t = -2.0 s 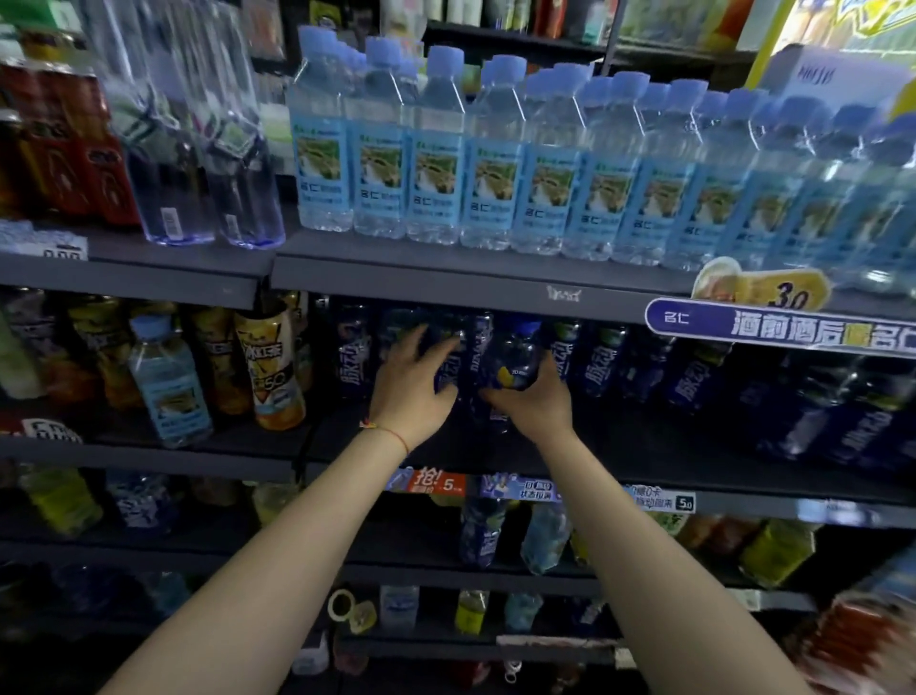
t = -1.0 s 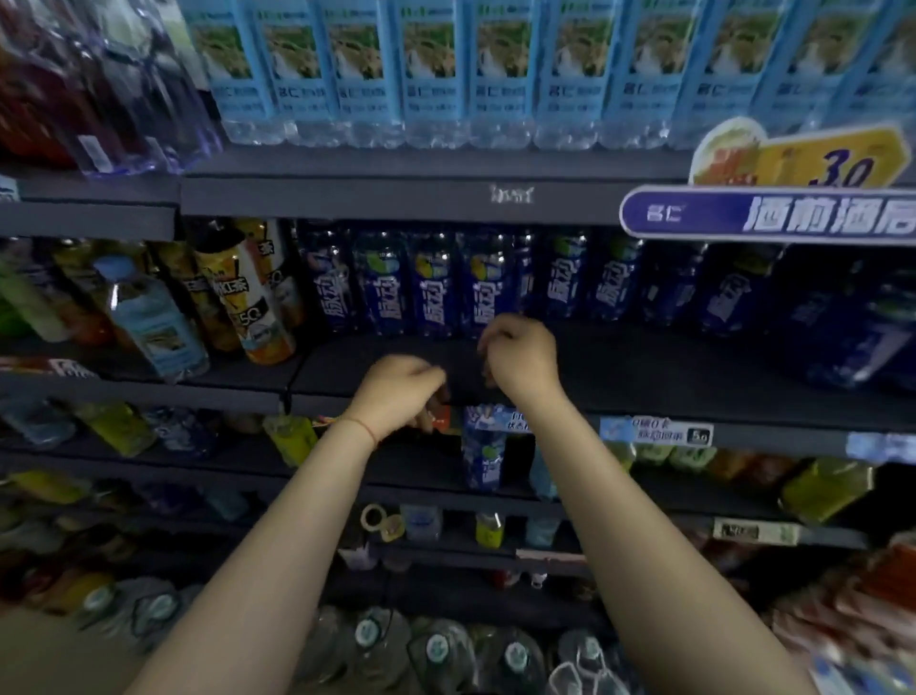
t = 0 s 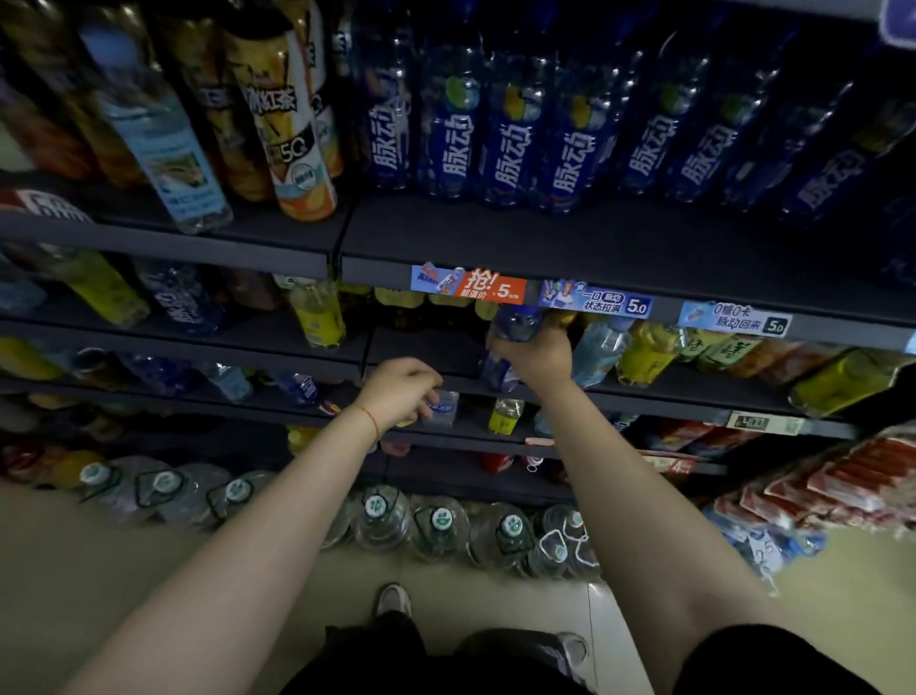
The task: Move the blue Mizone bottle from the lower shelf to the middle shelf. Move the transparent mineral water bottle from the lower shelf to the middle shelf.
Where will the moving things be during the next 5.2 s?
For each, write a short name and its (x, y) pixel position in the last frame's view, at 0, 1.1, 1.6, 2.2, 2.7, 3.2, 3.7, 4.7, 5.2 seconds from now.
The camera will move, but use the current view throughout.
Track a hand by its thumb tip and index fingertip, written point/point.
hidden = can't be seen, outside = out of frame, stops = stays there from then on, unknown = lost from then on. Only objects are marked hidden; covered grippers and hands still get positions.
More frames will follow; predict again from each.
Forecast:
blue Mizone bottle: (510, 344) (724, 217) (653, 154) stops
clear water bottle with light blue label: (601, 351) (601, 351) (601, 351) (601, 351) (603, 351) (596, 393) (724, 343) outside outside
left hand: (432, 378)/(440, 383) (740, 285)/(710, 221) (651, 218)/(631, 186) (629, 257)/(648, 248) (575, 373)/(589, 378) (588, 406)/(557, 370) (756, 319)/(713, 306) outside outside
right hand: (487, 339)/(517, 326) (740, 294)/(742, 220) (650, 209)/(676, 182) (676, 266)/(655, 272) (592, 360)/(610, 354) (593, 372)/(598, 381) (796, 362)/(677, 371) outside outside

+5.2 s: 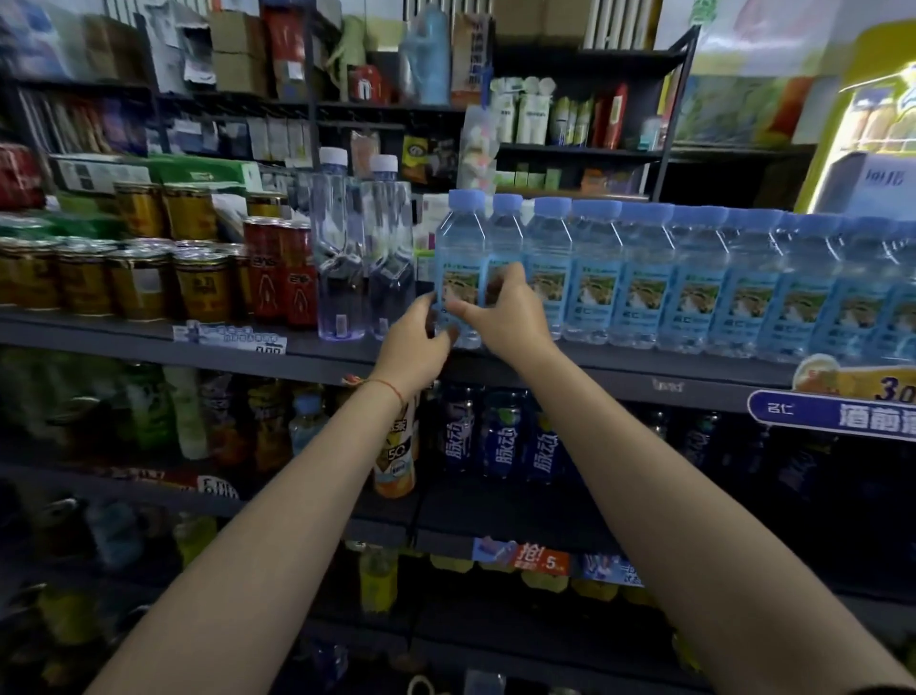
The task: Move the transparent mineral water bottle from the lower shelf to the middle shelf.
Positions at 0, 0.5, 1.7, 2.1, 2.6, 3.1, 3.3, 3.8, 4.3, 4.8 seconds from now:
clear water bottle with light blue label: (306, 428) (306, 428) (325, 475) (383, 324) (518, 272) (504, 271) stops
left hand: (456, 319)/(439, 289) (393, 348)/(399, 328) (330, 493)/(310, 452) (386, 355)/(375, 303) (464, 326)/(429, 273) (466, 335)/(430, 281) (444, 343)/(418, 294) (350, 409)/(356, 433) (210, 563)/(218, 576) outside
right hand: (449, 298)/(489, 287) (453, 314)/(467, 309) (318, 499)/(329, 450) (371, 382)/(393, 317) (495, 293)/(536, 270) (492, 294)/(535, 272) (494, 309)/(538, 273) (401, 394)/(392, 397) (240, 554)/(237, 573) outside

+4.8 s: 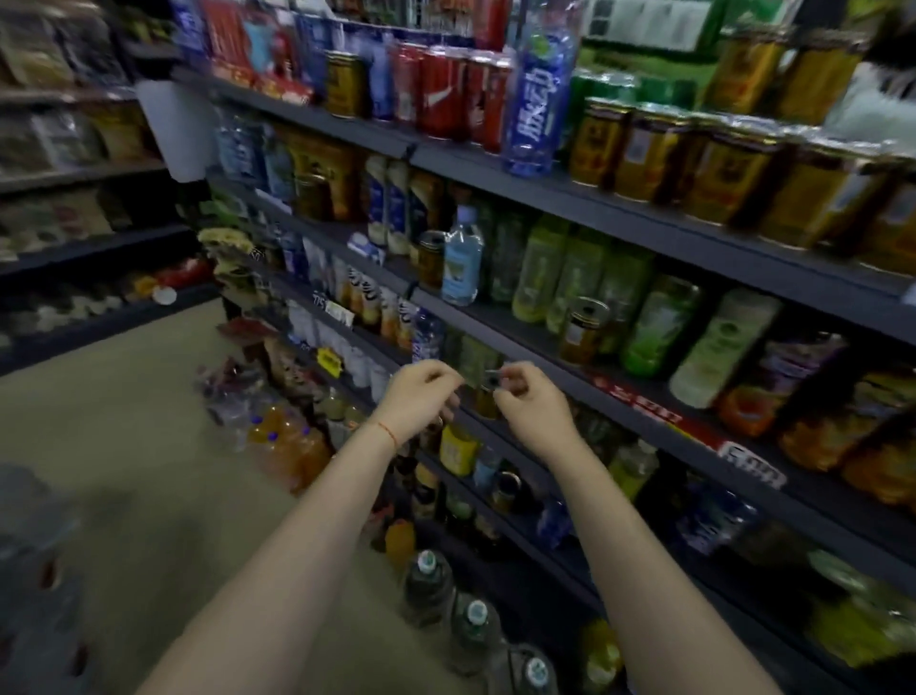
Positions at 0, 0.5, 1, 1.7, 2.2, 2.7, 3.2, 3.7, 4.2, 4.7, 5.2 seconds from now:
clear water bottle with light blue label: (461, 258) (465, 258) (416, 272) (579, 319) outside hidden outside outside outside stops
left hand: (457, 375)/(464, 387) (393, 276)/(403, 279) (399, 262)/(411, 273) (584, 300)/(610, 302) outside outside outside outside outside (594, 507)/(596, 519) (515, 429)/(518, 437)
right hand: (498, 384)/(498, 373) (446, 266)/(483, 258) (402, 268)/(413, 268) (534, 341)/(583, 322) outside unknown

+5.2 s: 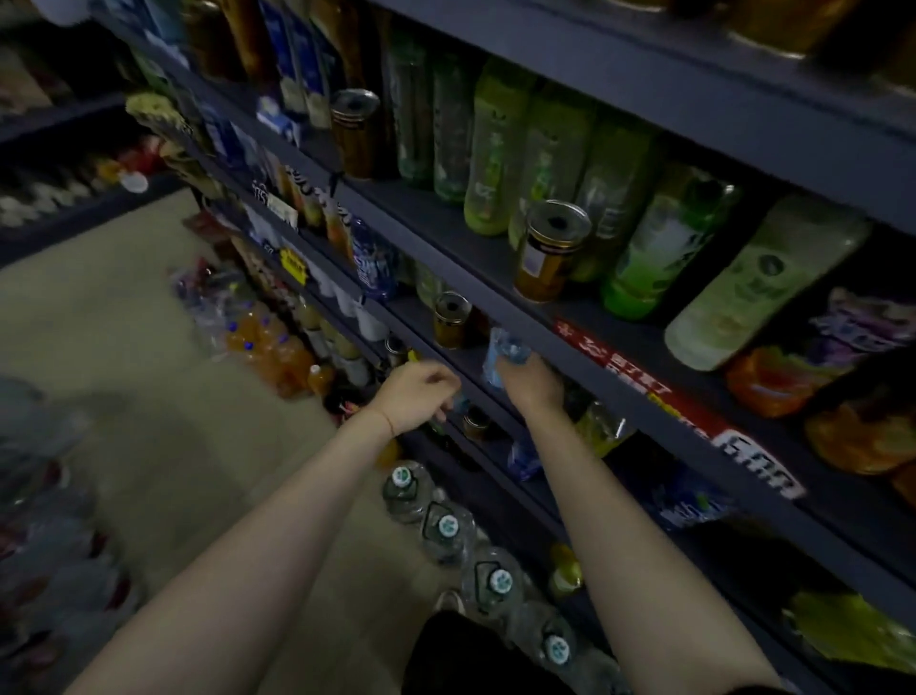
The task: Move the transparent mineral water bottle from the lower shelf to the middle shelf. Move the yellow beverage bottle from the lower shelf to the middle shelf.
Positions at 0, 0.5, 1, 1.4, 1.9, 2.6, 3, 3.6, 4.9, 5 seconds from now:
clear water bottle with light blue label: (502, 358) (492, 387) (474, 529) hidden hidden hidden hidden hidden hidden hidden
left hand: (452, 381)/(457, 389) (457, 398)/(459, 390) (489, 561)/(477, 517) unknown
right hand: (497, 354)/(517, 348) (481, 371)/(503, 376) (522, 522)/(512, 519) unknown

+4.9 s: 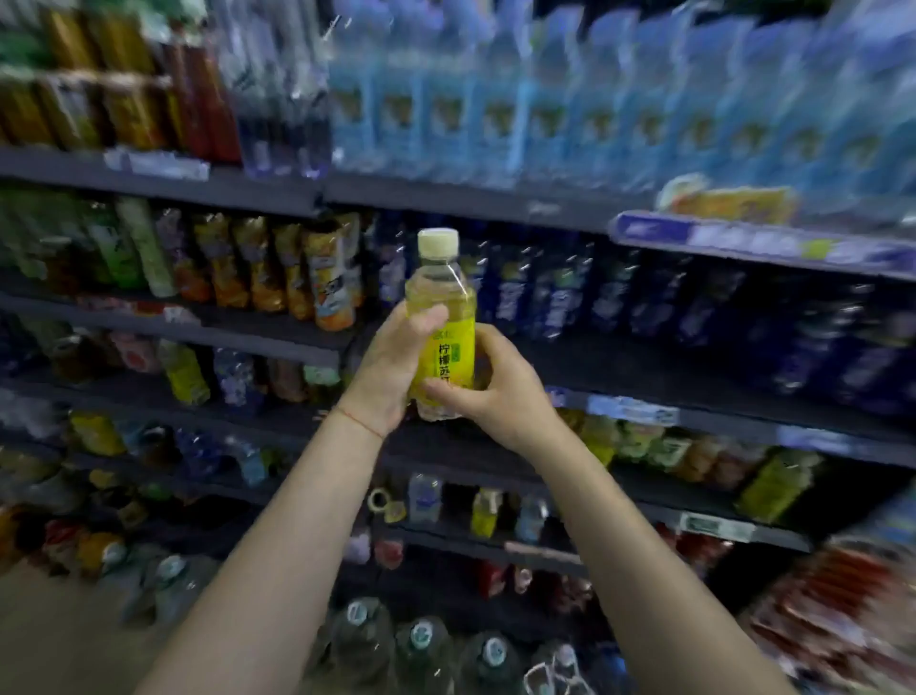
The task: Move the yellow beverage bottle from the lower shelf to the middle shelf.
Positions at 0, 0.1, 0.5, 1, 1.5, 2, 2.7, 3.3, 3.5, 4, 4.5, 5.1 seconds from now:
yellow beverage bottle: (441, 327) (534, 274) (887, 112) outside outside outside outside stops
yellow beverage bottle: (776, 484) (776, 484) (776, 484) (776, 484) (776, 484) (776, 484) (776, 484) (780, 485) (770, 481) (777, 502) outside outside
left hand: (452, 314)/(467, 306) (570, 263)/(579, 244) (897, 112)/(845, 127) outside outside outside outside (724, 499)/(738, 518) (734, 503)/(747, 514) (798, 535)/(755, 485) outside outside
right hand: (421, 385)/(445, 345) (507, 336)/(536, 297) (842, 169)/(883, 156) outside outside outside outside (768, 499)/(798, 499) (759, 479)/(788, 470) (794, 507)/(788, 493) outside outside

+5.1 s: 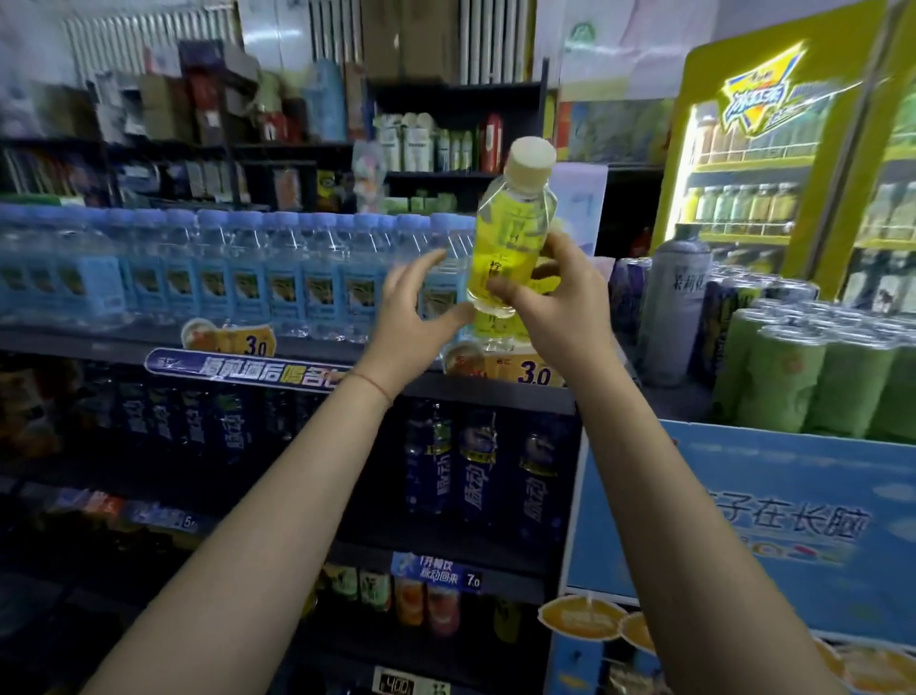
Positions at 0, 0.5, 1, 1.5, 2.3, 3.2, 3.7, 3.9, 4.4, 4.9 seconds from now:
yellow beverage bottle: (510, 232) (489, 285) (491, 289) (488, 283) stops
yellow beverage bottle: (291, 588) (291, 588) (291, 588) (291, 588) (283, 583) (230, 615) (423, 335) (537, 246) (555, 271) (542, 282)
left hand: (475, 303)/(451, 250) (470, 338)/(443, 273) (473, 343)/(444, 276) (310, 488)/(318, 515) (223, 629)/(232, 636) (238, 591)/(252, 577) (439, 380)/(419, 319) (484, 329)/(471, 291) (520, 377)/(514, 341) (516, 381)/(514, 346)
right hand: (489, 280)/(511, 252) (470, 315)/(503, 309) (481, 315)/(518, 297) (334, 499)/(341, 510) (268, 589)/(302, 563) (227, 561)/(252, 566) (410, 396)/(439, 342) (510, 309)/(540, 266) (538, 315)/(555, 279) (523, 317)/(546, 298)

